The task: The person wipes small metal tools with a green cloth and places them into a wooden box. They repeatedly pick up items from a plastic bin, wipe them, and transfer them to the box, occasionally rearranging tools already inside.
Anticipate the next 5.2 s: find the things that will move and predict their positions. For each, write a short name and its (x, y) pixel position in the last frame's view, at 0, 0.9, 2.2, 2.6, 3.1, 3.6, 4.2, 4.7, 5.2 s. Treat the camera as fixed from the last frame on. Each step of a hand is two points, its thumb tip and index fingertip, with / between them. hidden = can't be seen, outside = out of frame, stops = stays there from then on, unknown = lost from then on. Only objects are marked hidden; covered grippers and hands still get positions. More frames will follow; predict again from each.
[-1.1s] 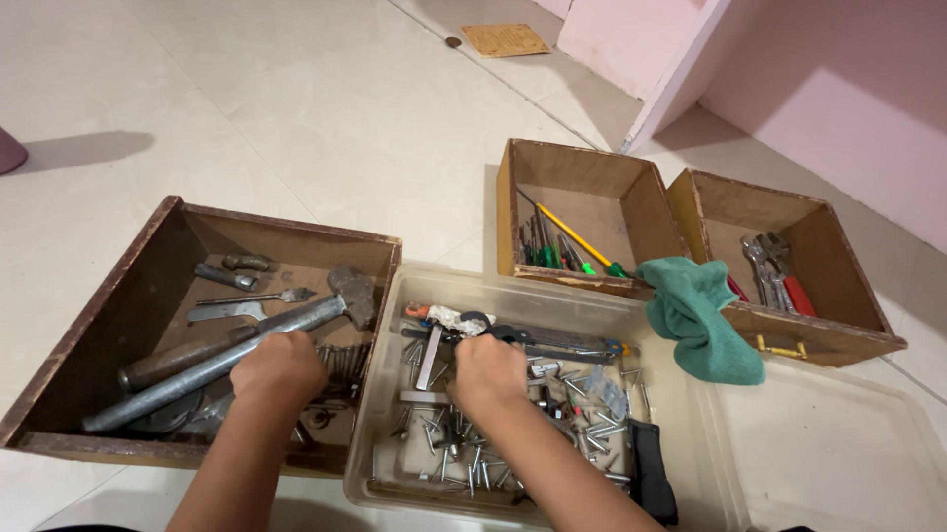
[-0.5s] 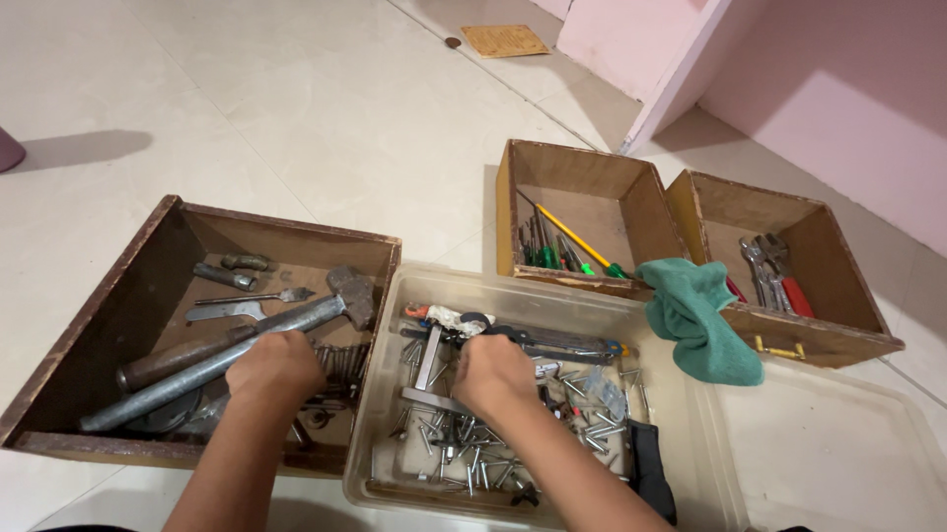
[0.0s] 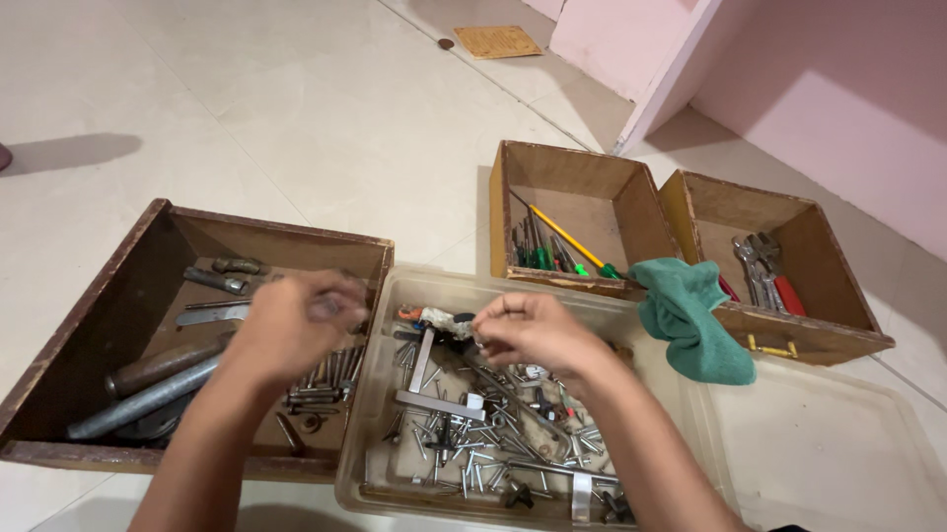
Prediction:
black rectangular block: (645, 470) (645, 470) (673, 360) (685, 352) (654, 376) (651, 372) (660, 370) stops
left hand: (369, 317)/(364, 301) (346, 324)/(340, 322) (329, 308)/(319, 287) (348, 285)/(343, 273) (459, 309)/(456, 291) (466, 314)/(466, 299) stops
right hand: (477, 324)/(475, 328) (581, 362)/(589, 349) (665, 365)/(680, 339) (679, 360)/(702, 329) (640, 386)/(649, 344) (645, 394)/(635, 361) (636, 505)/(625, 479) stops

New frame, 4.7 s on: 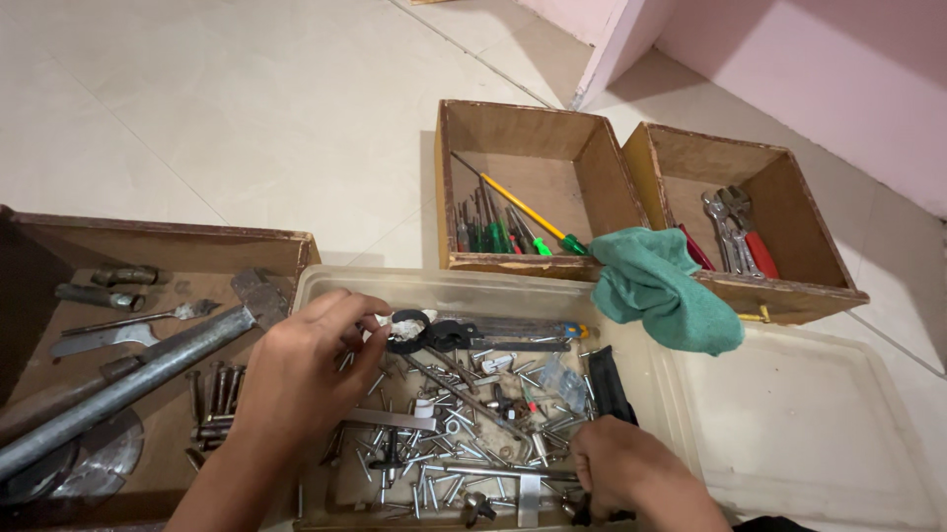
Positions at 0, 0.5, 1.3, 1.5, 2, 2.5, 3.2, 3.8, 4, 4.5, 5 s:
long thin silver screw: hidden hidden (481, 391) (489, 386) (222, 315) (213, 383) (201, 473) (201, 473) (201, 473) (201, 473) hidden
small dark bolt: hidden hidden hidden hidden hidden hidden (579, 429) (451, 335) (450, 337) hidden hidden
left hand: (383, 335)/(382, 314) (384, 334)/(381, 316) (463, 393)/(475, 377) (468, 403)/(478, 384) (203, 327)/(211, 311) (196, 439)/(179, 431) (291, 339)/(284, 320) (432, 340)/(443, 345) (444, 349)/(444, 340) (180, 360)/(157, 371) (221, 424)/(202, 396)
right hand: (604, 512)/(598, 482) (609, 509)/(600, 477) (506, 389)/(499, 373) (505, 387)/(497, 370) (601, 477)/(601, 459) (611, 504)/(618, 464) (563, 453)/(580, 427) (449, 368)/(477, 345) (444, 371)/(469, 342) (523, 339)/(532, 311) (512, 366)/(515, 346)

